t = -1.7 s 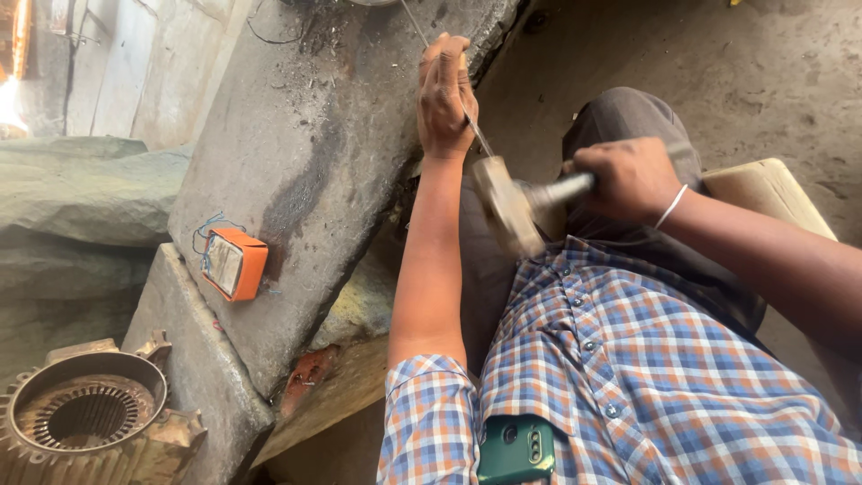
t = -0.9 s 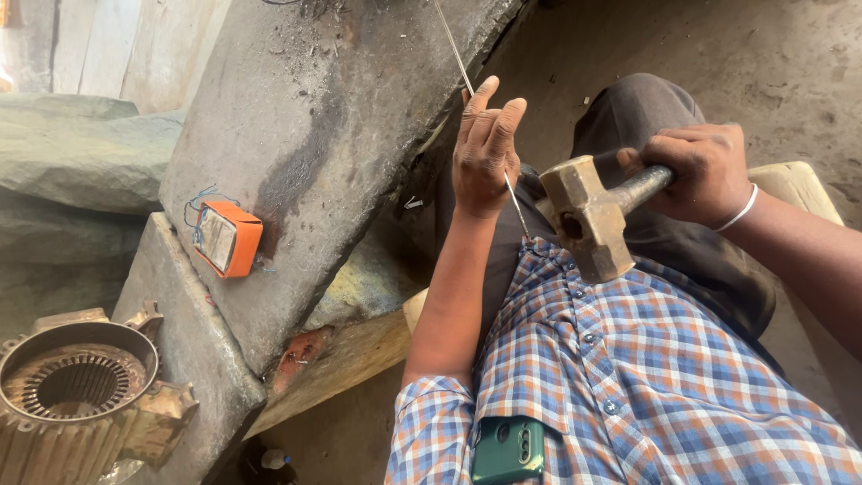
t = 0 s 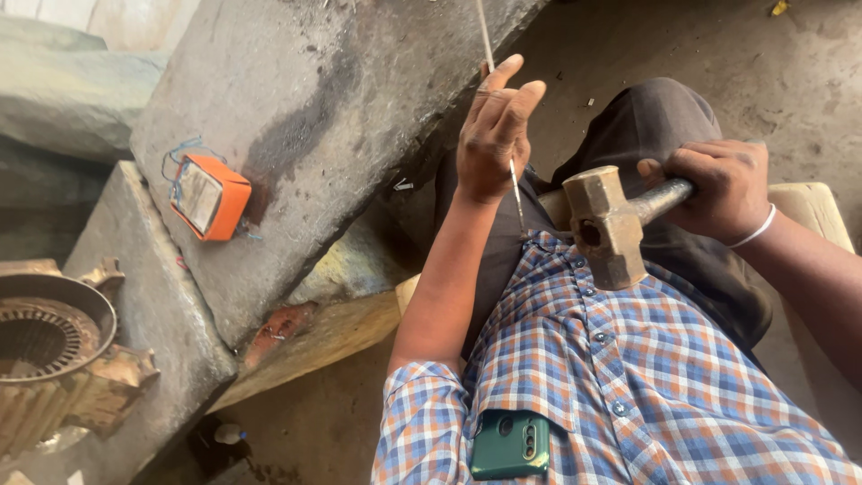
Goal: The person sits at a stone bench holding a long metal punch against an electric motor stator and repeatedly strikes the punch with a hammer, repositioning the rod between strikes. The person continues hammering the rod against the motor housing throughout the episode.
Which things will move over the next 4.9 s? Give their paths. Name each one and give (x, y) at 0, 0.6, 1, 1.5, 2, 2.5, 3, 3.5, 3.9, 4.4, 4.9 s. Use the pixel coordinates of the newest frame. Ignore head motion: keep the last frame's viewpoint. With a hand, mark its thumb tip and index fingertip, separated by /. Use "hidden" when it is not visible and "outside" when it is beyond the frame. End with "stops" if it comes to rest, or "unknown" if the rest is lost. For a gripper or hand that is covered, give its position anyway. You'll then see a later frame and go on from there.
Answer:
short-handled sledge hammer: (638, 213) (640, 220) (627, 287) (677, 289) (622, 237) (656, 292) (685, 209) (693, 183) (670, 176) (603, 147) (673, 90)
long metal punch rod: (498, 108) (491, 108) (491, 110) (526, 106) (526, 83) (523, 69) (500, 71) (580, 182) (509, 175) (496, 135) (575, 119)
left hand: (523, 102)/(539, 84) (517, 96)/(530, 81) (518, 89)/(520, 75) (541, 72)/(555, 48) (539, 57)/(558, 29) (534, 55)/(552, 26) (533, 77)/(544, 74) (605, 216)/(616, 216) (567, 205)/(571, 189) (549, 159)/(539, 157) (652, 211)/(622, 178)
right hand: (645, 169)/(678, 183) (646, 176)/(683, 189) (616, 209)/(652, 220) (643, 208)/(676, 224) (627, 203)/(664, 213) (633, 207)/(672, 223) (670, 163)/(696, 182) (678, 155)/(705, 156) (666, 151)/(691, 165) (638, 165)/(661, 161) (678, 118)/(700, 131)

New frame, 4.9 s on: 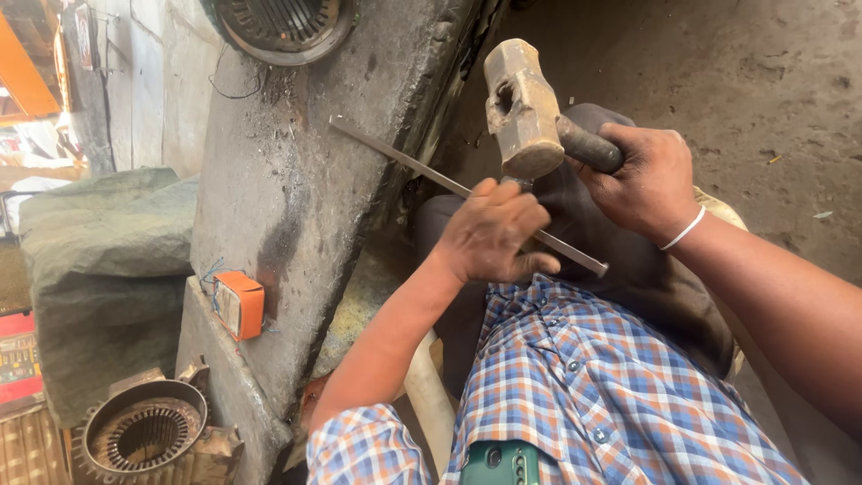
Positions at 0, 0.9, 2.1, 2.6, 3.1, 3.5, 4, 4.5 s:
short-handled sledge hammer: (560, 132) (620, 141) (583, 161) (576, 172) (574, 171) (581, 170) (583, 163) (583, 157)
long metal punch rod: (466, 193) (298, 232) (305, 230) (299, 237) (297, 234) (301, 255) (306, 253) (388, 206)
left hand: (560, 259)/(529, 231) (347, 238)/(353, 226) (355, 234)/(355, 226) (345, 238)/(340, 236) (350, 236)/(343, 233) (361, 256)/(349, 262) (369, 245)/(362, 264) (478, 248)/(443, 255)
right hand: (573, 156)/(601, 162) (638, 159)/(674, 160) (584, 181)/(630, 163) (569, 191)/(608, 178) (572, 192)/(612, 175) (584, 189)/(622, 164) (584, 181)/(626, 160) (584, 175)/(629, 157)

